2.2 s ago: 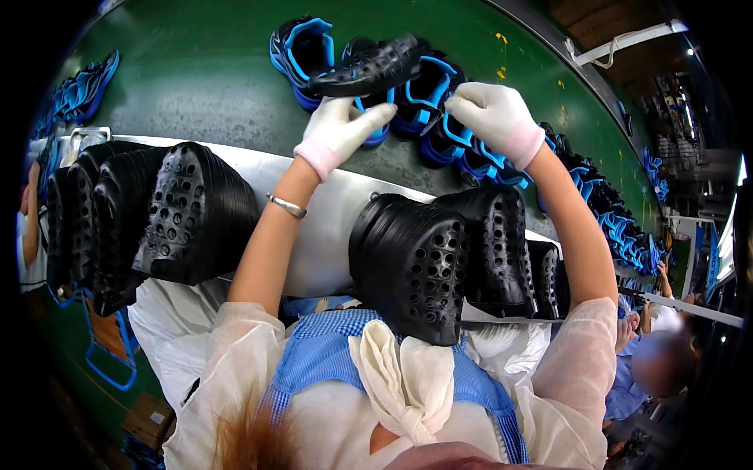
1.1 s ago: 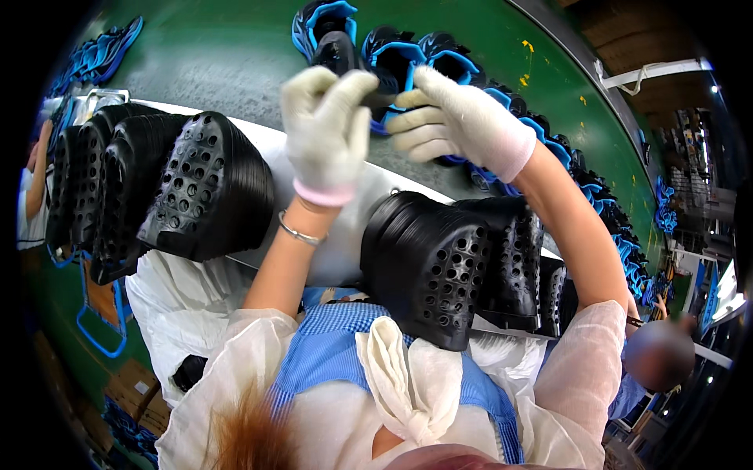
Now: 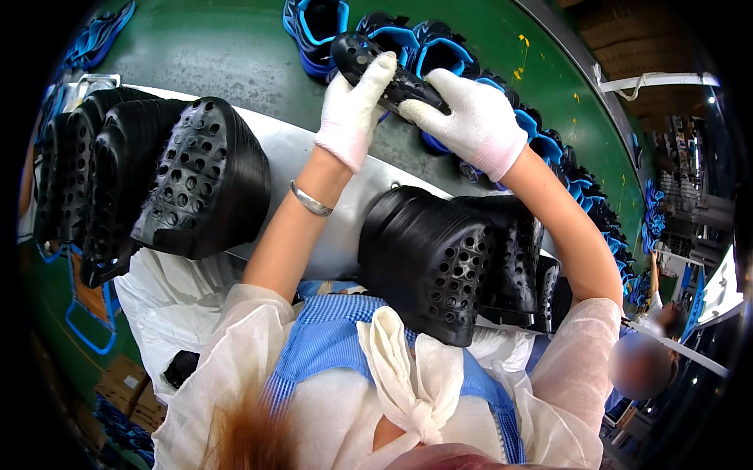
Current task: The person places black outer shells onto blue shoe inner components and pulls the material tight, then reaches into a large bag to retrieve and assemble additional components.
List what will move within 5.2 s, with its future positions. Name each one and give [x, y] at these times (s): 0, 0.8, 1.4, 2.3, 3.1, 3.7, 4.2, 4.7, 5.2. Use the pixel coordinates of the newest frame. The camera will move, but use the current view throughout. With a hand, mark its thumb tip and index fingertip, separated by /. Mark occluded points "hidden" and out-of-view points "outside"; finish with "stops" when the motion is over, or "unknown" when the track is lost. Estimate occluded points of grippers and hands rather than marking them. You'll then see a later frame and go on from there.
black perforated shoe insert: [388, 78] [358, 38] hidden hidden hidden hidden hidden hidden hidden
black perforated shoe insert: hidden hidden hidden hidden hidden [580, 300] [585, 309] [550, 153] [389, 85]
blue and black sneaker: [386, 41] [364, 53] [361, 52] [305, 27] stops
blue and black sneaker: [442, 59] [442, 59] [442, 59] [399, 45] [378, 74] [356, 52] [357, 57] [359, 50] [359, 50]
blue and black sneaker: hidden hidden hidden [442, 94] [444, 122] stops
left hand: [385, 54]/[394, 57] [388, 105]/[377, 106] [387, 99]/[372, 103] [410, 79]/[398, 63] [412, 122]/[393, 115] [388, 107]/[382, 84] [381, 105]/[378, 79] [477, 119]/[473, 92] [379, 56]/[387, 60]
right hand: [403, 109]/[438, 106] [382, 71]/[382, 67] [384, 60]/[376, 53] [438, 134]/[440, 108] [577, 190]/[579, 172] [577, 333]/[589, 321] [588, 338]/[598, 324] [606, 186]/[607, 160] [403, 124]/[426, 121]

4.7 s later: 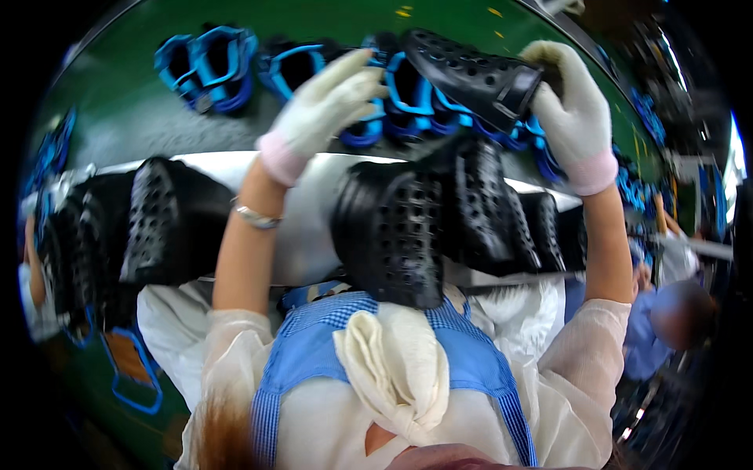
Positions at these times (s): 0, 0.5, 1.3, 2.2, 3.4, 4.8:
black perforated shoe insert: [473, 78] [300, 86] [287, 73] hidden hidden hidden
black perforated shoe insert: hidden hidden hidden hidden [593, 236] [347, 80]
blue and black sneaker: [294, 70] [294, 70] [283, 78] [276, 74] [223, 78] [223, 78]
blue and black sneaker: [359, 106] [359, 106] [359, 106] [359, 106] [309, 89] [270, 78]
left hand: [359, 77]/[370, 57] [271, 67]/[285, 67] [315, 108]/[307, 105] [315, 108]/[309, 113] [295, 90]/[256, 78] [314, 67]/[350, 57]
right hand: [541, 82]/[529, 54] [304, 113]/[337, 102] [301, 75]/[308, 70] [288, 61]/[286, 62] [618, 260]/[622, 255] [395, 115]/[398, 65]

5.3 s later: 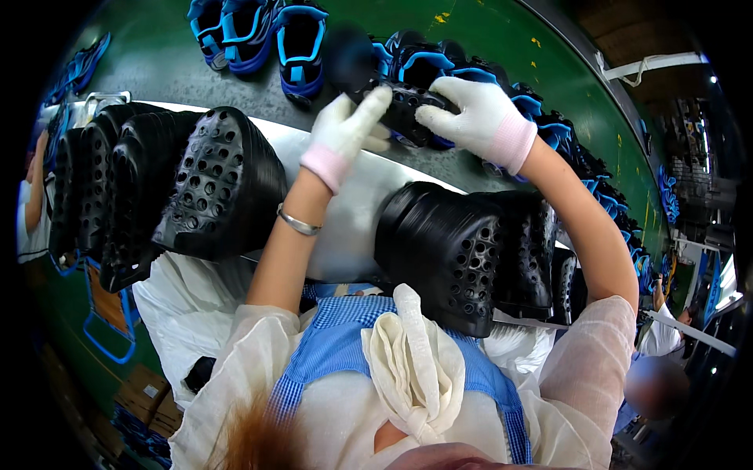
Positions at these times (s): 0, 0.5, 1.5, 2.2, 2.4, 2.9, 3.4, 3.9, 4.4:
black perforated shoe insert: [394, 103] [349, 47] hidden hidden hidden hidden hidden hidden hidden
black perforated shoe insert: hidden hidden hidden [597, 294] [597, 294] [596, 293] [614, 296] [513, 130] [368, 101]
blue and black sneaker: [351, 61] [342, 62] [342, 58] [297, 52] stops
blue and black sneaker: [418, 65] [418, 65] [418, 65] [391, 77] [397, 79] [379, 72] [368, 72] [364, 53] [364, 53]
left hand: [387, 96]/[385, 101] [376, 105]/[371, 90] [362, 92]/[340, 94] [380, 100]/[360, 96] [391, 103]/[369, 97] [377, 107]/[367, 84] [366, 99]/[359, 74] [468, 56]/[497, 76] [351, 70]/[360, 69]
right hand: [420, 112]/[441, 114] [371, 65]/[381, 60] [405, 60]/[416, 49] [592, 325]/[605, 312] [591, 321]/[605, 308] [595, 319]/[607, 306] [609, 325]/[620, 316] [566, 187]/[576, 144] [386, 117]/[424, 116]

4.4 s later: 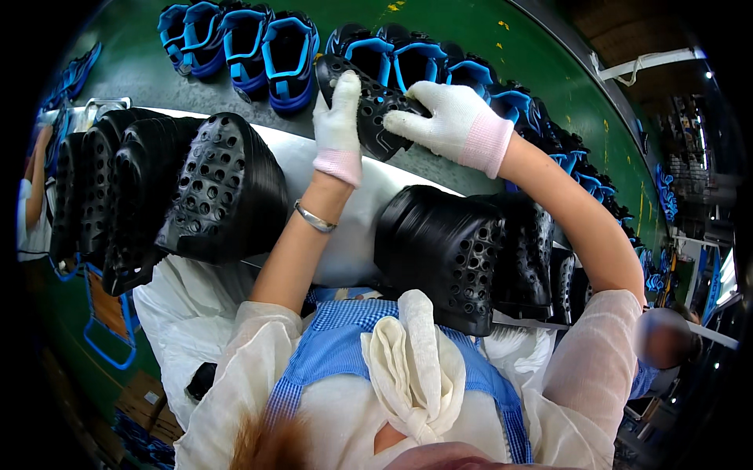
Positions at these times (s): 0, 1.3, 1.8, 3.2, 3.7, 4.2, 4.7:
black perforated shoe insert: hidden hidden hidden [600, 318] [583, 178] [398, 83] [365, 45]
blue and black sneaker: [360, 56] [343, 66] [349, 60] [302, 56] stops
blue and black sneaker: [418, 65] [418, 65] [418, 65] [361, 60] [361, 48] [361, 48] [353, 54]
left hand: [350, 75]/[359, 75] [373, 107]/[360, 109] [358, 96]/[343, 102] [365, 84]/[351, 66] [493, 113]/[492, 80] [390, 64]/[406, 73] [373, 85]/[363, 78]
right hand: [384, 122]/[422, 120] [364, 68]/[353, 62] [485, 100]/[488, 88] [593, 345]/[606, 343] [603, 234]/[622, 198] [429, 97]/[452, 96] [381, 38]/[403, 48]

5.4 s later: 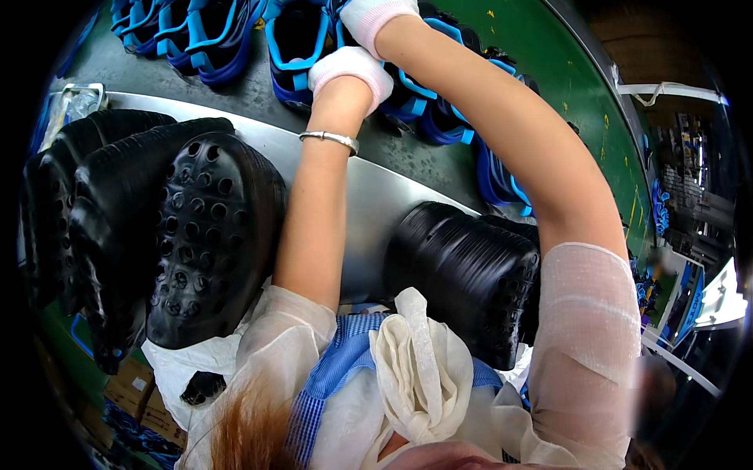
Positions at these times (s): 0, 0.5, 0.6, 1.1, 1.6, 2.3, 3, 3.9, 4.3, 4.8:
black perforated shoe insert: hidden hidden hidden [591, 315] [588, 311] [585, 312] [482, 136] [412, 40] hidden hidden
blue and black sneaker: [353, 38] [338, 28] [333, 25] [280, 13] stops
blue and black sneaker: [409, 92] [409, 92] [409, 92] [413, 54] [451, 77] [435, 72] hidden [398, 42] [381, 53] [378, 54]
left hand: [385, 72]/[364, 72] [362, 71]/[344, 68] [368, 60]/[346, 43] [395, 80]/[372, 63] [437, 100]/[413, 79] [401, 92]/[390, 67] [528, 62]/[542, 89] [411, 95]/[406, 79] [414, 120]/[397, 109] [411, 115]/[391, 109]
right hand: [358, 12]/[363, 15] [413, 27]/[414, 25] [530, 80]/[528, 76] [606, 339]/[611, 331] [577, 336]/[591, 326] [579, 340]/[594, 327] [569, 240]/[568, 174] [435, 50]/[457, 50] [403, 70]/[400, 62] [400, 63]/[387, 50]

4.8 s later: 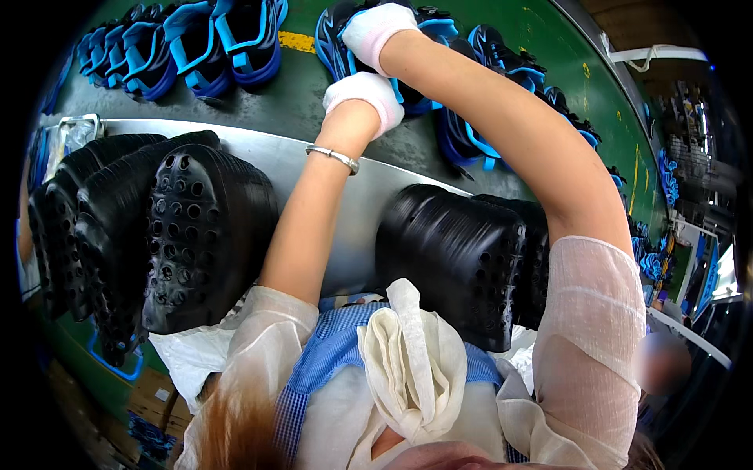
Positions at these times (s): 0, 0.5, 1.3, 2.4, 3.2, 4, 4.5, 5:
black perforated shoe insert: hidden hidden [600, 291] [613, 302] [429, 111] hidden hidden hidden
blue and black sneaker: [351, 49] [360, 44] [391, 39] [363, 49] [262, 43] stops
blue and black sneaker: [429, 41] [429, 41] [429, 41] [429, 41] [429, 41] [348, 36] [342, 39] [329, 32]
left hand: [393, 104]/[374, 101] [375, 84]/[375, 72] [392, 68]/[373, 47] [369, 88]/[360, 59] [426, 84]/[433, 80] [388, 96]/[368, 92] [384, 88]/[365, 86] [373, 75]/[348, 62]
right hand: [376, 55]/[362, 45] [578, 137]/[576, 124] [614, 327]/[616, 325] [600, 316]/[612, 317] [473, 157]/[498, 132] [377, 57]/[365, 49] [361, 45]/[348, 36] [445, 28]/[447, 28]

